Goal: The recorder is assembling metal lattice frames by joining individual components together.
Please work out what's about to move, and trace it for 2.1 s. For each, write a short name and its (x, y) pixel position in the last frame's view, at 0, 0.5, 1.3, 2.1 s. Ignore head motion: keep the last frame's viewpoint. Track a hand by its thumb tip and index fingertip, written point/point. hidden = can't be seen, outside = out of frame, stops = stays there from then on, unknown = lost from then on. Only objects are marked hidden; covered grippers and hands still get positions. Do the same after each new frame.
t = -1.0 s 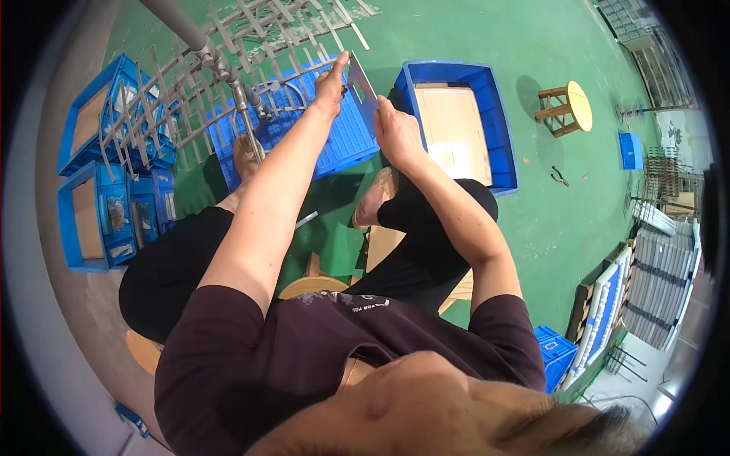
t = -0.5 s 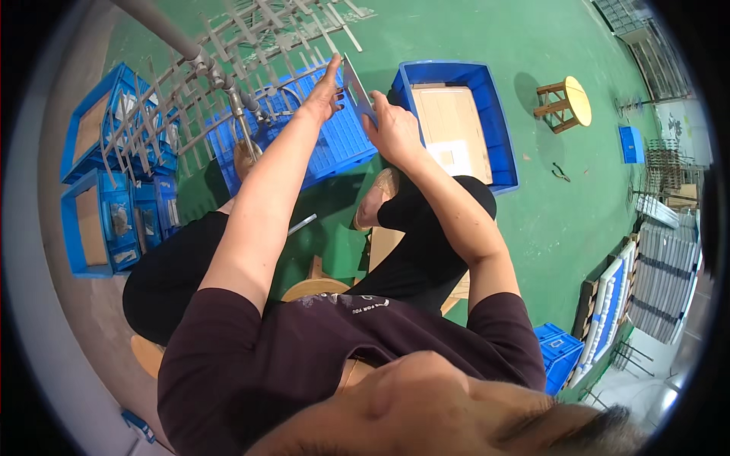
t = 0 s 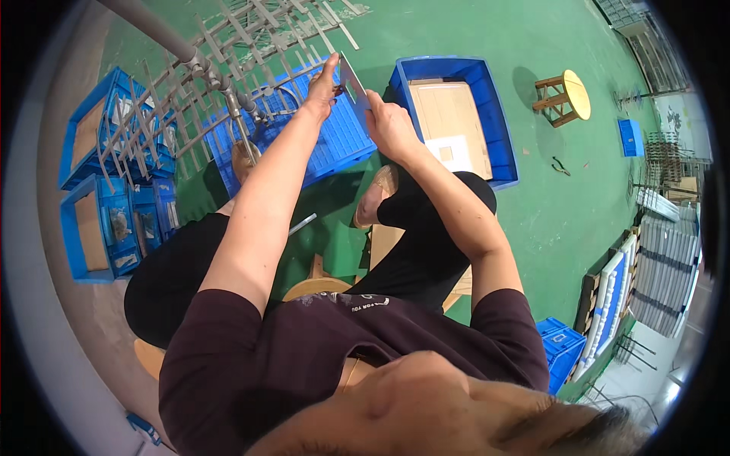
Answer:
left hand: (334, 57)/(340, 73) (334, 58)/(340, 72) (330, 57)/(334, 72) (301, 82)/(309, 87)
right hand: (372, 117)/(372, 98) (373, 116)/(372, 97) (370, 113)/(371, 99) (356, 132)/(352, 102)

